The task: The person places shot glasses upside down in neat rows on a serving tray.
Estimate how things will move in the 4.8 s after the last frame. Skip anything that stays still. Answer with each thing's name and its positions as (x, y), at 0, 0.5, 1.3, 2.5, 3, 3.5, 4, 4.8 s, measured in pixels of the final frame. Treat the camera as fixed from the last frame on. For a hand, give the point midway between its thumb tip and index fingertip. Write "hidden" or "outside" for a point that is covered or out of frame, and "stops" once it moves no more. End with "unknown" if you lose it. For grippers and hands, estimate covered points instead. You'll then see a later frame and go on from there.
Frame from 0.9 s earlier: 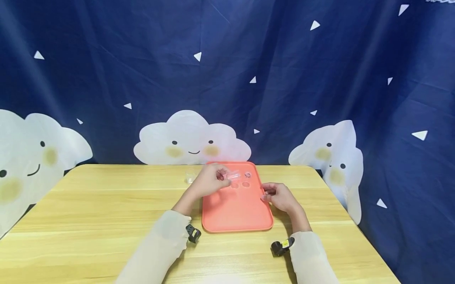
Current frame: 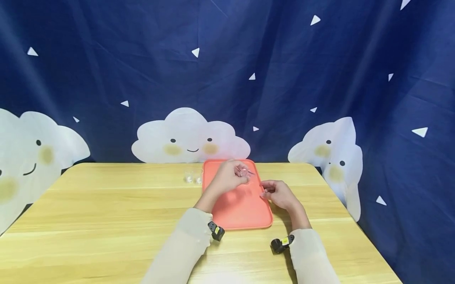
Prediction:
clear shot glass: (245, 173) (248, 178) (247, 186) (249, 188) stops
left hand: (247, 176) (250, 179) (249, 184) (249, 184) (240, 171) (220, 162) (202, 159) (187, 166)

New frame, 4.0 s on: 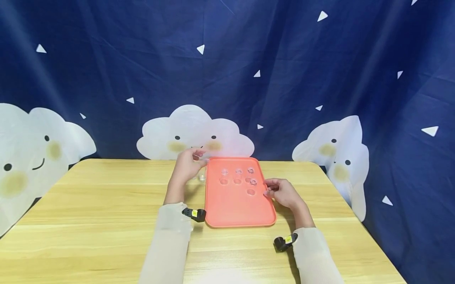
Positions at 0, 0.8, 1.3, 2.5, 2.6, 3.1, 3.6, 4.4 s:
clear shot glass: (192, 172) (192, 172) (192, 173) (187, 166) (187, 165) (195, 159) (208, 159) (223, 165)
left hand: (205, 156) (191, 164) (193, 168) (190, 166) (189, 165) (197, 159) (211, 159) (225, 166)

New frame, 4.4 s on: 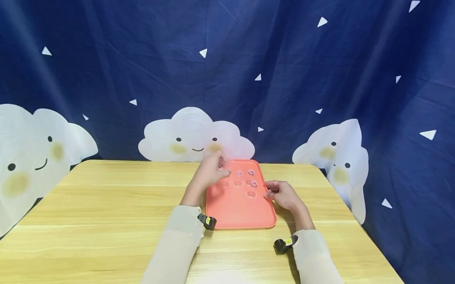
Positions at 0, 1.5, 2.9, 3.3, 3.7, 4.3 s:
clear shot glass: (224, 166) (237, 175) (240, 189) stops
left hand: (226, 168) (239, 178) (240, 189) (240, 187) (238, 179) (214, 167)

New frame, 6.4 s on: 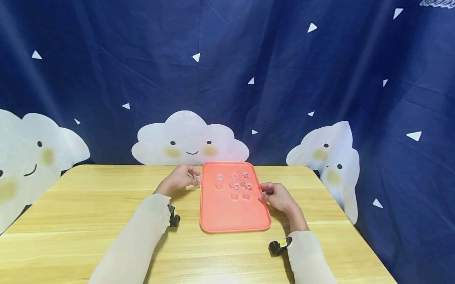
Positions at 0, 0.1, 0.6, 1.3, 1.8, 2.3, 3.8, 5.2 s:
clear shot glass: (197, 178) (197, 178) (197, 174) (198, 172) (199, 173) (203, 173) (218, 188) (223, 190)
left hand: (198, 180) (198, 180) (198, 174) (197, 176) (199, 177) (199, 179) (216, 192) (220, 189)

